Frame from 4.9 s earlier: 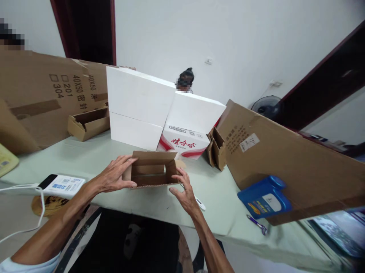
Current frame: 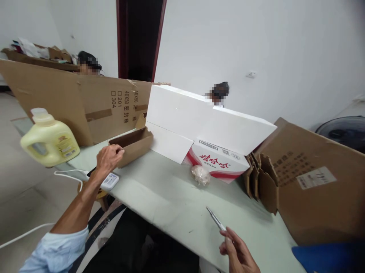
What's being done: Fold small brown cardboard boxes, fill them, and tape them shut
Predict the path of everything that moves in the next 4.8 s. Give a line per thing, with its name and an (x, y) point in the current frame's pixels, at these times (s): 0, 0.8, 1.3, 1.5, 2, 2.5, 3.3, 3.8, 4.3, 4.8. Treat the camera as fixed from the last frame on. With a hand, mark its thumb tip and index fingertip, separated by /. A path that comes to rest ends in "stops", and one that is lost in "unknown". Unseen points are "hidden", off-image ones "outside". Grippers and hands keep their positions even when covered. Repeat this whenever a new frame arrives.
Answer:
small brown cardboard box: (131, 146) (169, 209) (163, 220) (165, 209) (175, 203) (179, 209) (176, 210) (179, 214) (179, 209) (178, 209)
left hand: (123, 149)/(122, 152) (137, 201)/(140, 200) (146, 189)/(151, 193) (147, 183)/(155, 180) (147, 215)/(156, 178) (144, 222)/(157, 191) (146, 221)/(166, 196) (142, 222)/(168, 207) (144, 221)/(168, 203) (141, 221)/(166, 205)

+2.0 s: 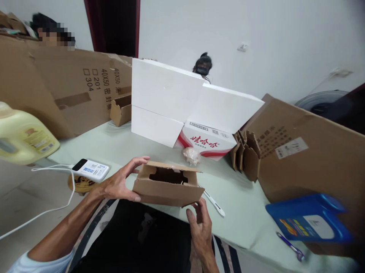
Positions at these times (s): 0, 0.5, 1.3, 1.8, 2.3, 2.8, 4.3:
small brown cardboard box: (168, 184) (171, 190) (167, 192) (172, 196) stops
left hand: (141, 200)/(147, 164) (138, 206)/(149, 176) (140, 205)/(158, 180) (137, 206)/(161, 190) (138, 205)/(160, 186) (136, 205)/(159, 187) (137, 209)/(157, 187)
right hand: (189, 208)/(191, 195) (194, 212)/(194, 198) (185, 186)/(180, 189) (194, 168)/(190, 172) (191, 157)/(192, 161) (207, 144)/(207, 149) (186, 162)/(185, 155)

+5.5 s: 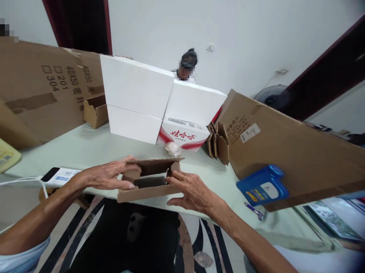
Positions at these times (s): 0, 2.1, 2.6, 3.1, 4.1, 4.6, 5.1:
small brown cardboard box: (149, 180) (272, 135) (230, 135) (224, 139) stops
left hand: (133, 184)/(141, 173) (133, 181)/(134, 175) (134, 186)/(136, 183) (138, 174)/(139, 174) (100, 114)/(95, 110) (88, 119)/(83, 116) (93, 119)/(87, 116)
right hand: (165, 203)/(166, 185) (271, 159)/(268, 172) (234, 142)/(234, 145) (214, 156)/(213, 152) (170, 195)/(168, 189) stops

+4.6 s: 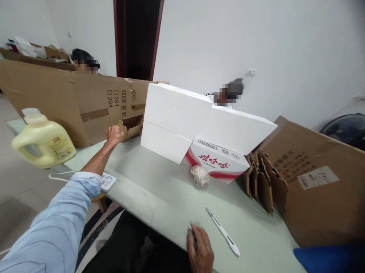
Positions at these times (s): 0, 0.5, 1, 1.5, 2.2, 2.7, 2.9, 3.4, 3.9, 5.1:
small brown cardboard box: (131, 127) (131, 127) (139, 157) (163, 205) (159, 209) (170, 202) (171, 206) (169, 214) (169, 210) (174, 207)
left hand: (126, 132)/(122, 129) (129, 133)/(125, 130) (127, 170)/(126, 175) (125, 207)/(117, 212) (149, 188)/(152, 175) (145, 209)/(149, 195) (146, 210)/(148, 196) (142, 217)/(151, 201) (147, 213)/(150, 199) (147, 210)/(153, 202)
right hand: (191, 233)/(190, 224) (191, 233)/(189, 225) (191, 228)/(190, 221) (189, 212)/(193, 196) (190, 235)/(191, 211) (188, 234)/(195, 217) (194, 237)/(200, 217) (197, 212)/(195, 200) (188, 199)/(182, 202) (206, 168)/(204, 171)

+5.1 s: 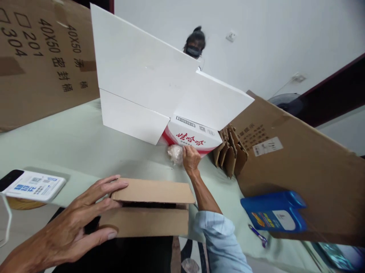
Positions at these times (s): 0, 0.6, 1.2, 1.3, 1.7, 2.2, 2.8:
small brown cardboard box: (149, 207) (148, 208) (149, 209) (151, 207) (148, 209) (150, 215) (154, 216)
left hand: (111, 219)/(119, 208) (111, 220)/(119, 210) (114, 196)/(129, 184) (117, 191)/(130, 180) (125, 190)/(136, 173) (123, 203)/(132, 181) (97, 237)/(113, 180)
right hand: (184, 146)/(182, 149) (175, 153)/(174, 152) (176, 147)/(178, 148) (180, 146)/(181, 146) (176, 209)/(173, 196) (168, 237)/(180, 211) (190, 214)/(194, 207)

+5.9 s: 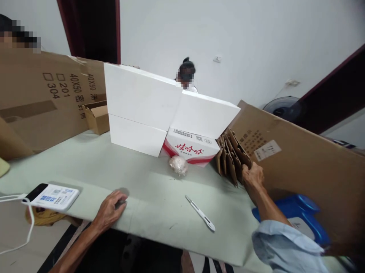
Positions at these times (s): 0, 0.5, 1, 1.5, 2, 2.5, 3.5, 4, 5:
crumpled ball of clear tape: (178, 165) (178, 165) (178, 165) (178, 165) (180, 167) (162, 210) (124, 254) (114, 270) outside
left hand: (123, 203)/(126, 202) (123, 201)/(125, 201) (134, 211)/(141, 203) (164, 182)/(164, 172) (181, 167)/(179, 160) (162, 224)/(157, 193) (131, 263)/(127, 211) (122, 265)/(125, 228) outside/(122, 247)
right hand: (244, 161)/(244, 164) (198, 203)/(198, 201) (197, 204)/(196, 204) (198, 204)/(196, 203) (204, 202)/(203, 200) unknown

